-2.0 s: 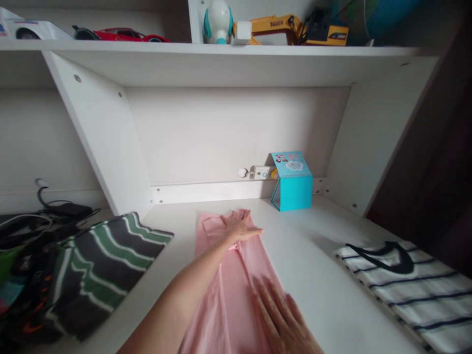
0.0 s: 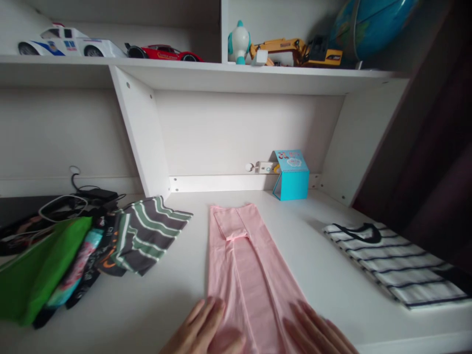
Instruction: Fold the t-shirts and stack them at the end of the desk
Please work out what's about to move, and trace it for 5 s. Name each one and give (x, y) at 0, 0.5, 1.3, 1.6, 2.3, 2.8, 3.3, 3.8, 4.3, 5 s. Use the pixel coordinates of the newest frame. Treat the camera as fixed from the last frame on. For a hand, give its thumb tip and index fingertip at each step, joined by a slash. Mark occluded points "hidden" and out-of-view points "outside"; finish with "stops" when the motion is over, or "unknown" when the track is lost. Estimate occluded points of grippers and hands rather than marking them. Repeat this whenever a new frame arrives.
pink t-shirt with lettering: (251, 254) (253, 248) (244, 245) (247, 221) (250, 254) (270, 272) (269, 270) (268, 273) (272, 270) (274, 273)

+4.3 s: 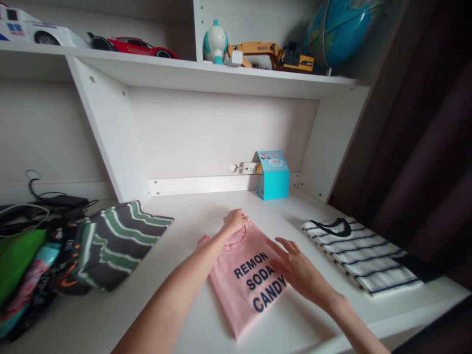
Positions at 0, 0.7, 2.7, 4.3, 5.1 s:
pink t-shirt with lettering: (247, 273) (245, 276) (356, 252) stops
green and gray striped t-shirt: (122, 243) (122, 243) (127, 248) (227, 282) (214, 273)
left hand: (248, 218)/(245, 220) (214, 281)/(215, 261) (141, 209)/(142, 212) (167, 190)/(154, 197) (154, 337)/(169, 320)
right hand: (270, 262)/(264, 244) (274, 256)/(273, 253) (313, 244)/(308, 238) (291, 187)/(297, 193) (312, 291)/(296, 277)

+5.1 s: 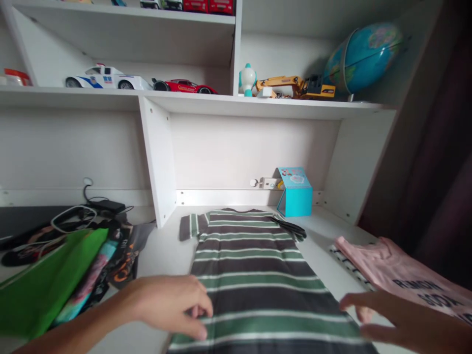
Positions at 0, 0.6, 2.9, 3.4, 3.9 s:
green and gray striped t-shirt: (254, 280) (249, 270) (262, 278) (270, 278) (268, 271)
right hand: (355, 315)/(334, 298) (289, 224)/(293, 219) unknown

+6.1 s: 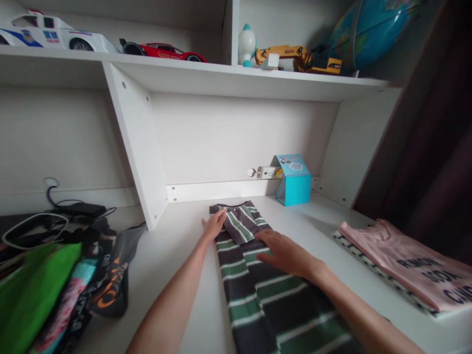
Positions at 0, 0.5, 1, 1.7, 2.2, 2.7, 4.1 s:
green and gray striped t-shirt: (265, 285) (280, 294) (269, 272) (270, 272) (280, 276) (293, 283) (286, 265)
left hand: (225, 214)/(227, 210) (231, 211)/(230, 206) (242, 212)/(238, 206) (264, 218)/(253, 207) unknown
right hand: (260, 257)/(255, 240) (353, 331)/(333, 306) (296, 305)/(281, 267) (309, 338)/(298, 302) unknown

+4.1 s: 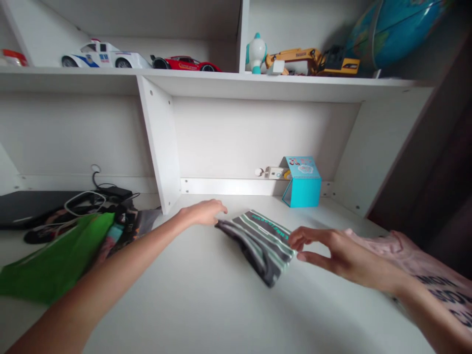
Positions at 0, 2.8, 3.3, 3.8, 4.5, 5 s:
green and gray striped t-shirt: (260, 244) hidden (416, 271) stops
dark gray t-shirt with orange print: (140, 224) (134, 242) (144, 222) (253, 224) (263, 245) (255, 265)
left hand: (223, 218)/(233, 215) (169, 212)/(170, 212) (160, 186)/(159, 187) (215, 146)/(216, 146) (218, 249)/(223, 255) (211, 184)/(213, 176)

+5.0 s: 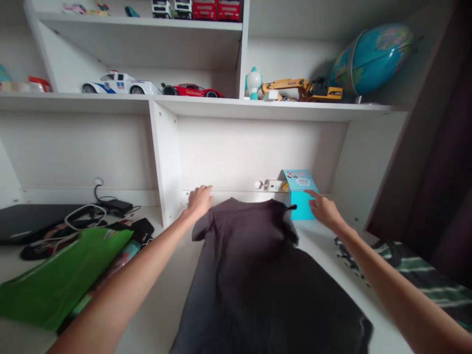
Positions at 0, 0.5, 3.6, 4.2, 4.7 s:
dark gray t-shirt with orange print: (258, 280) (254, 289) (267, 268) (267, 272) (263, 265)
left hand: (214, 197)/(215, 189) (232, 260)/(229, 243) (241, 206)/(240, 207) (237, 230)/(235, 224) (234, 229)/(228, 221)
right hand: (308, 201)/(301, 194) (291, 253)/(291, 248) (267, 319)/(259, 311) unknown

